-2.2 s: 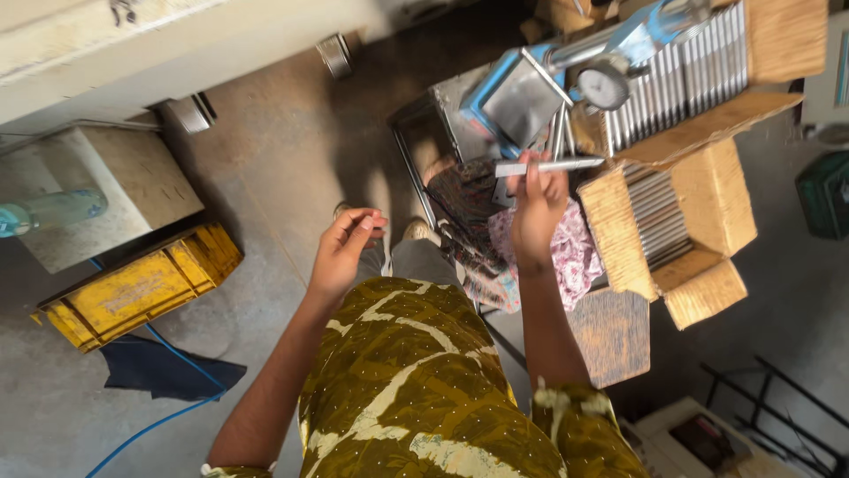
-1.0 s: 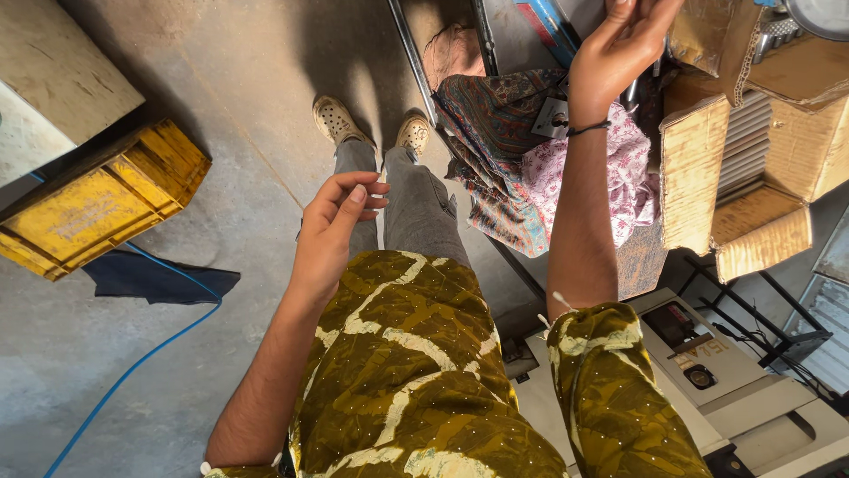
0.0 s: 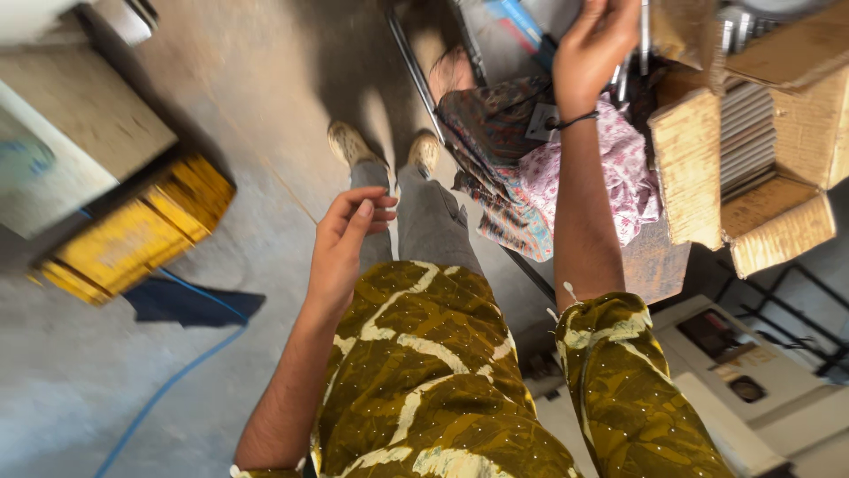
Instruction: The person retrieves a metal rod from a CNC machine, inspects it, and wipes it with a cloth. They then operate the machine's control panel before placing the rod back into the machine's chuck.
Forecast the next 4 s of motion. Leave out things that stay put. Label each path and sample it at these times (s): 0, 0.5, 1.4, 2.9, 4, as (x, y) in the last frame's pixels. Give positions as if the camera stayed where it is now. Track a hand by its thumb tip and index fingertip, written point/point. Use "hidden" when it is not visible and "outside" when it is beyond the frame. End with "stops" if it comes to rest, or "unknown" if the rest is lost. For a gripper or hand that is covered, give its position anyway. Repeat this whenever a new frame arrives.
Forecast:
pink floral cloth: (617, 173) (617, 173) (617, 173) (617, 173) (599, 190)
left hand: (366, 203)/(383, 193) (428, 140)/(447, 130) (337, 99)/(361, 84) (407, 82)/(427, 68) (531, 132)/(535, 114)
right hand: outside (643, 120)/(647, 112) outside (696, 95)/(707, 89) (585, 119)/(573, 129)

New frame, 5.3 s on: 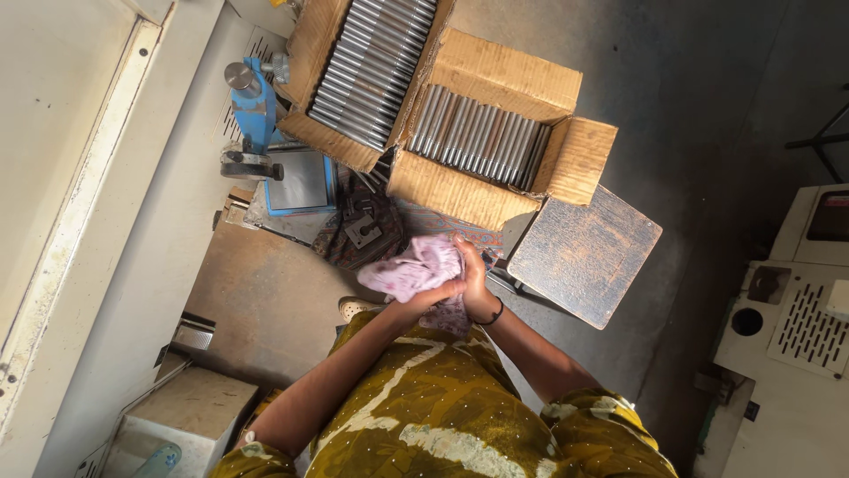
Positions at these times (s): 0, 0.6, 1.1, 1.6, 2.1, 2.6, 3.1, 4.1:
pink floral cloth: (417, 271) (393, 241) (425, 235) (441, 253) (439, 246) stops
left hand: (456, 281)/(461, 268) (416, 231)/(436, 234) (400, 224)/(412, 225) (429, 249)/(421, 228) (426, 243)/(421, 241) (410, 224)/(419, 222) (397, 219)/(408, 217) (321, 266)/(334, 249)
right hand: (460, 235)/(431, 238) (432, 245)/(415, 241) (442, 260)/(434, 246) (467, 211)/(455, 211) (439, 143)/(425, 136) (443, 139)/(427, 132) (438, 141)/(428, 135) (447, 94)/(464, 89)

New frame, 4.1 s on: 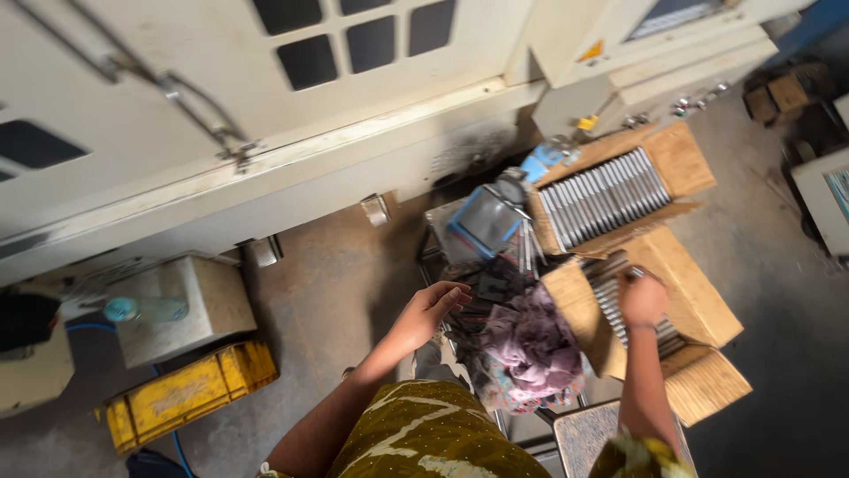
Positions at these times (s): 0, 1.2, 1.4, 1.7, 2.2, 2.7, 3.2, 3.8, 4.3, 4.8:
steel rod: (634, 274) (229, 154) (230, 116) (173, 120) (102, 140) (58, 121) (26, 103) outside outside outside
shiny machined metal rod: hidden hidden hidden hidden hidden outside outside outside outside (14, 106)
cream sliding door with six panes: (53, 106) (53, 106) (30, 93) outside outside outside outside outside stops
left hand: (457, 292)/(468, 291) (135, 42)/(115, 24) outside/(185, 31) (106, 34)/(127, 80) outside outside outside outside outside outside
right hand: (616, 266)/(629, 274) (282, 153)/(261, 141) (293, 116)/(269, 107) (231, 122)/(222, 124) (159, 138)/(148, 144) (118, 102)/(94, 111) outside (33, 12)/outside outside outside

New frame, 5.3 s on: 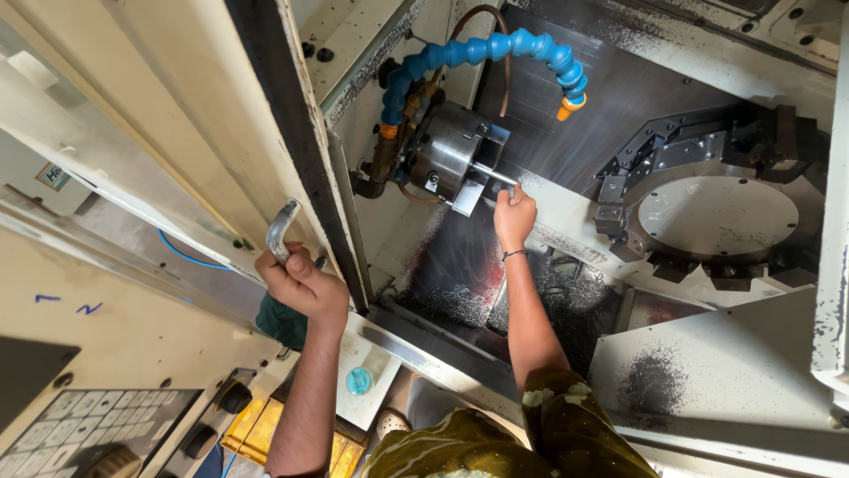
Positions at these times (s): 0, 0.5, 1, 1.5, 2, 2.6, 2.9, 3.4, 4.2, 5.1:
shiny machined metal rod: (491, 256) (508, 277) (530, 305) outside outside outside stops
cream sliding door with six panes and brown tape mark: (805, 457) (805, 457) (805, 457) (805, 457) (805, 457) (805, 457) (805, 457) (805, 457) outside outside
left hand: (293, 258)/(288, 248) (295, 268)/(294, 260) (387, 292)/(354, 270) outside outside outside outside outside/(657, 446) (665, 424)/(631, 399) outside
right hand: (506, 191)/(513, 184) (511, 190)/(516, 210) (581, 259)/(556, 245) outside outside outside outside outside outside outside

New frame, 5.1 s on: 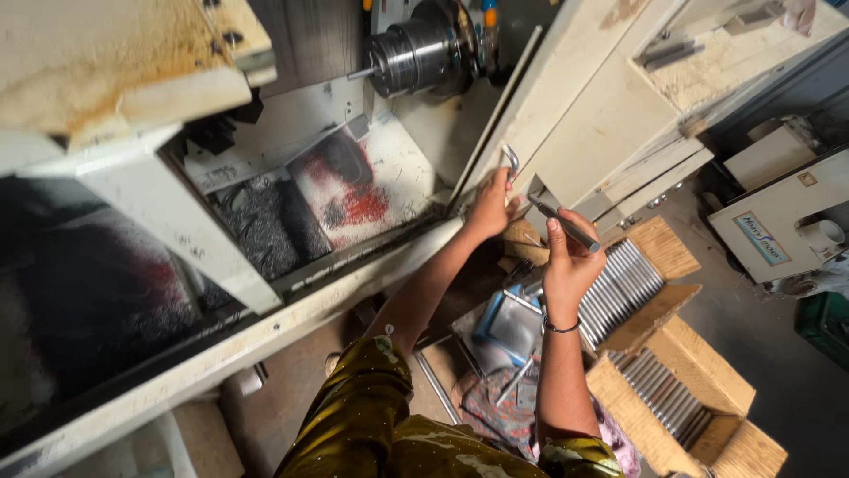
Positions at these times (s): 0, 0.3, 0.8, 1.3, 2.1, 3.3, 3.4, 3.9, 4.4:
steel rod: (564, 224) (476, 137) (433, 125) (400, 116) (363, 83) (371, 84) stops
shiny machined metal rod: (361, 73) (361, 73) (355, 83) (349, 92) (424, 122) (397, 136) stops
cream sliding door with six panes and brown tape mark: (577, 86) (540, 104) stops
left hand: (526, 191)/(515, 167) (513, 212)/(512, 187) (318, 280)/(324, 269) (323, 270)/(334, 262) (321, 268)/(334, 261) (335, 284)/(347, 284) (333, 284)/(346, 283) (327, 281)/(336, 279) (327, 282)/(332, 279)
right hand: (549, 220)/(558, 211) (476, 144)/(483, 134) (332, 88)/(321, 75) (349, 108)/(340, 90) (376, 93)/(375, 69) (352, 90)/(351, 90) stops

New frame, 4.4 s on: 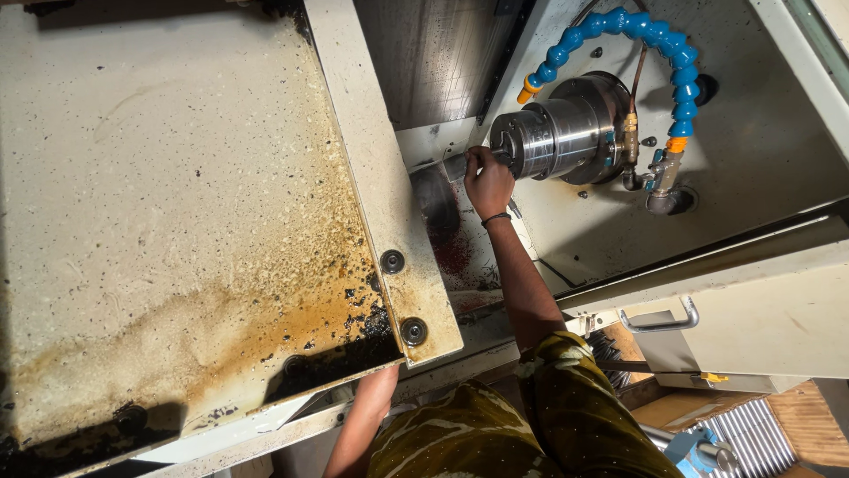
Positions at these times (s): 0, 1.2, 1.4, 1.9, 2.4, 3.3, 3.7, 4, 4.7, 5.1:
shiny machined metal rod: (513, 208) hidden hidden hidden hidden hidden hidden hidden outside outside
cream sliding door with six panes and brown tape mark: (716, 275) (814, 221) (791, 203) (619, 250) (420, 314) (500, 291) (543, 284) (520, 269) (520, 269) hidden
left hand: (398, 343)/(403, 336) (540, 336)/(542, 321) (487, 336)/(490, 323) (411, 359)/(404, 341) outside (13, 470)/(40, 448) (259, 378)/(273, 361) (357, 348)/(309, 321) outside outside
right hand: (469, 151)/(470, 150) (649, 294)/(649, 302) (628, 288)/(631, 293) (457, 329)/(456, 320) (375, 337)/(381, 340) (370, 358)/(368, 350) (350, 355)/(355, 352) (336, 350)/(340, 323) outside outside

